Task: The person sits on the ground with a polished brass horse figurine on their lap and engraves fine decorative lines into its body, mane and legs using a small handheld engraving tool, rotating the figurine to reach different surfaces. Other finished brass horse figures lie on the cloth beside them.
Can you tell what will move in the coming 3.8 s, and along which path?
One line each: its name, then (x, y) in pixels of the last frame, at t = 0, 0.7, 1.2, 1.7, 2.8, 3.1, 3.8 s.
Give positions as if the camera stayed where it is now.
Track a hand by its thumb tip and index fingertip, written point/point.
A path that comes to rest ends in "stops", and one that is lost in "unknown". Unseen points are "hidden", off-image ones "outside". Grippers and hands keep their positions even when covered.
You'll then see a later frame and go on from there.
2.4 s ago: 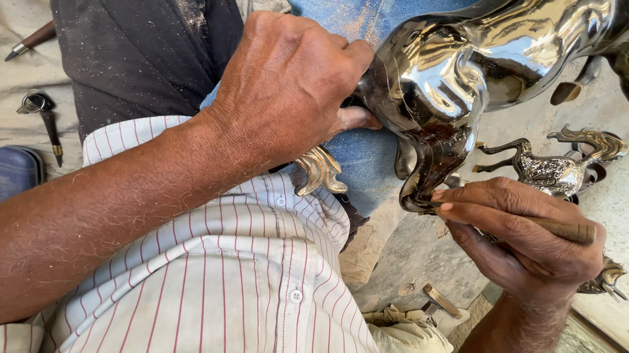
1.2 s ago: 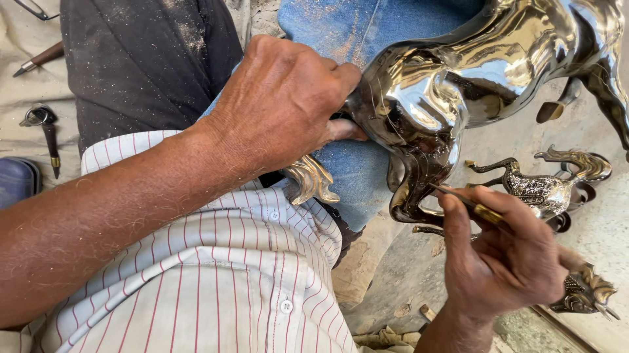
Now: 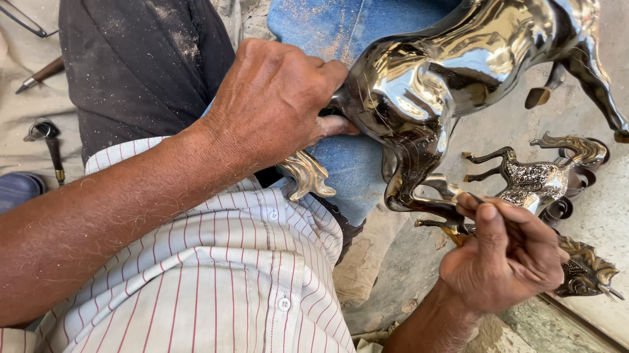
polished brass horse figurine: (474, 61) (474, 53) (401, 72) (407, 116) (374, 160) (365, 153) (363, 154)
wooden-handled engraving tool: (511, 226) (462, 195) (334, 258) (433, 239) (431, 186) (433, 149) (427, 152)
left hand: (352, 132)/(322, 86) (339, 121)/(322, 83) outside outside outside outside outside
right hand: (496, 207)/(504, 207) (474, 206)/(486, 203) (318, 258)/(325, 256) (414, 234)/(427, 231) (399, 179)/(419, 173) (398, 137)/(421, 131) (397, 127)/(411, 126)

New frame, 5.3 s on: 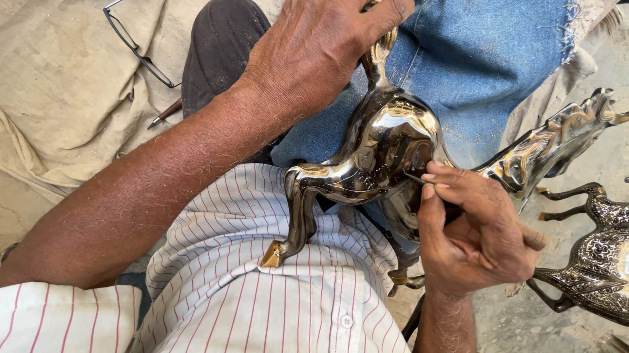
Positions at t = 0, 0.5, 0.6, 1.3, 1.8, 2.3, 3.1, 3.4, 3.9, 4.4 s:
polished brass horse figurine: (415, 186) (413, 183) (413, 183) (417, 181) (427, 185) (425, 186) (423, 185) (422, 186) (420, 186) (417, 183)
wooden-handled engraving tool: (472, 208) (460, 215) (460, 216) (447, 244) (525, 165) (516, 161) (515, 174) (502, 187) (501, 187) (492, 195)
right hand: (436, 179)/(446, 183) (427, 187)/(440, 192) (426, 188)/(438, 193) (419, 204)/(421, 208) (468, 150)/(486, 151) (462, 148)/(475, 148) (464, 153)/(479, 156) (458, 163)/(475, 163) (458, 159)/(471, 159) (449, 167)/(455, 169)

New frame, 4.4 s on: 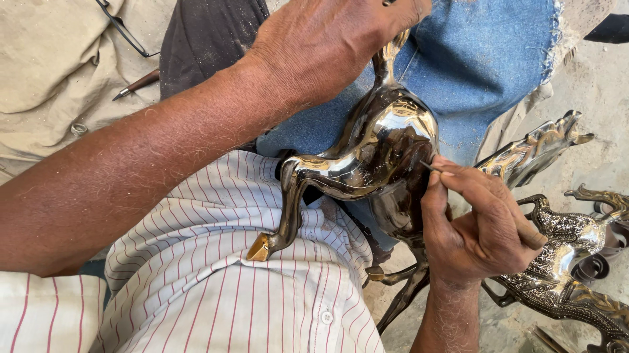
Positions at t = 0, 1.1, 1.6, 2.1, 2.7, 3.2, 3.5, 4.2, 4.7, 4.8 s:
wooden-handled engraving tool: (482, 201) (469, 214) (455, 222) (438, 242) (454, 202) (456, 199) (456, 199) (459, 198) (464, 191) (465, 191)
right hand: (442, 171)/(450, 174) (435, 180)/(448, 183) (424, 192)/(433, 199) (414, 202)/(419, 206) (443, 175)/(454, 171) (444, 172)/(455, 168) (444, 175)/(454, 169) (445, 175)/(457, 170) (450, 167)/(461, 161) (451, 166)/(462, 160)

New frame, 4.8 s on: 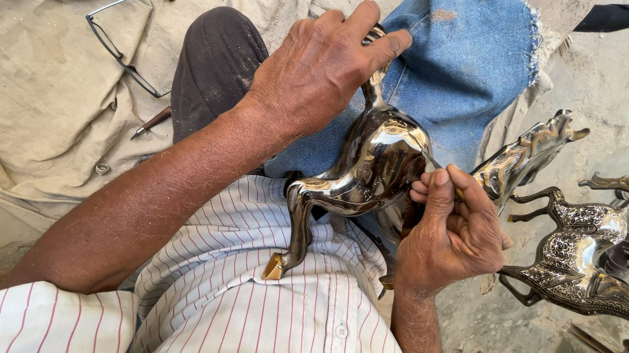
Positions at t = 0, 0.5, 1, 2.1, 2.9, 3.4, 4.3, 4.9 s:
polished brass horse figurine: (404, 184) (402, 189) (407, 192) (407, 195) (406, 191) (407, 189) (415, 202) (414, 201)
wooden-handled engraving tool: (461, 196) (460, 204) (472, 191) (464, 204) (456, 222) (450, 229) (492, 188) (488, 199)
left hand: (360, 52)/(403, 30) (361, 50)/(404, 30) (362, 47)/(401, 27) (359, 51)/(392, 35) (361, 55)/(394, 36) (360, 52)/(394, 35) (353, 55)/(390, 40) (360, 60)/(390, 41)
right hand: (445, 174)/(455, 167) (444, 182)/(454, 178) (443, 176)/(462, 171) (430, 184)/(438, 186) (421, 197)/(430, 206) (416, 204)/(425, 209) (459, 169)/(470, 165) (454, 181)/(466, 180)

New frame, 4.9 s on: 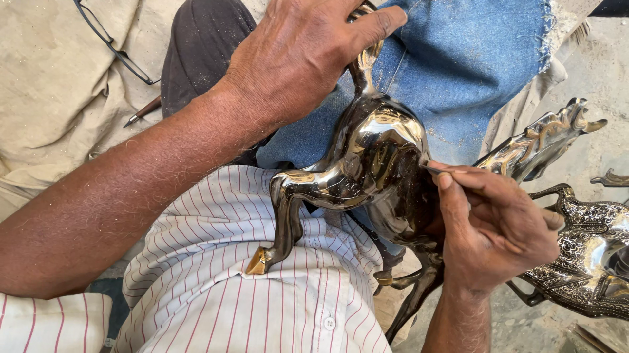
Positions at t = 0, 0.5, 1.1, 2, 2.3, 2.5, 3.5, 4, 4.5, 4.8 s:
polished brass horse figurine: (408, 193) (407, 192) (408, 189) (408, 185) (408, 184) (410, 178) (424, 105) (431, 122) (432, 133) (430, 145)
wooden-handled engraving tool: (486, 192) (481, 207) (480, 216) (457, 253) (446, 262) (449, 265) (493, 188) (484, 202) (473, 220) (464, 233)
left hand: (351, 40)/(384, 18) (352, 36)/(386, 15) (357, 34)/(390, 13) (365, 32)/(398, 12) (366, 30)/(401, 9) (357, 29)/(399, 5) (288, 53)/outside (315, 115)/(307, 56) (322, 150)/(303, 108) (303, 182)/(281, 174)
right hand: (451, 172)/(464, 172) (443, 179)/(460, 179) (437, 183)/(451, 182) (419, 213)/(424, 218) (410, 220)/(416, 225) (427, 249)/(447, 251) (473, 181)/(492, 183) (468, 195)/(482, 191) (437, 187)/(447, 179) (442, 226)/(457, 214)

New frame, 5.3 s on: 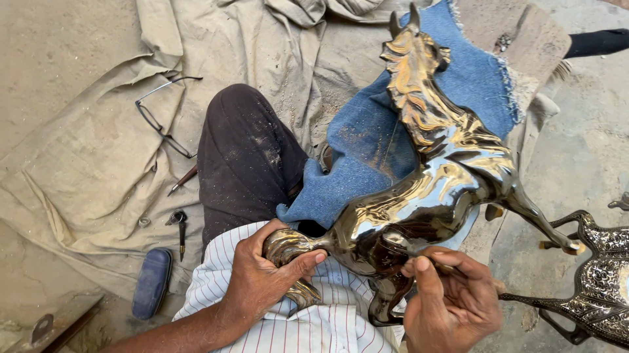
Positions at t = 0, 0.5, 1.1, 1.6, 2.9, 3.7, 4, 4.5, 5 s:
polished brass horse figurine: (428, 208) (430, 205) (432, 203) (431, 204) (430, 199) (430, 201) (425, 205) (424, 166) (394, 215)
wooden-handled engraving tool: (447, 270) (443, 266) (444, 269) (442, 272) (452, 259) (453, 267) (532, 274) (560, 245) outside
left hand: (317, 255)/(302, 252) (323, 262)/(307, 259) (327, 263)/(310, 257) (327, 263)/(310, 257) (332, 263)/(312, 256) (331, 263)/(311, 258) (325, 256)/(309, 253) (311, 169)/(294, 149) (327, 125)/(323, 93)
right hand: (425, 255)/(439, 253) (422, 249)/(430, 246) (420, 248)/(425, 240) (418, 256)/(425, 248) (407, 239)/(421, 231) (424, 251)/(434, 248) (505, 255)/(531, 254) (535, 226)/(547, 234) outside/(420, 346)

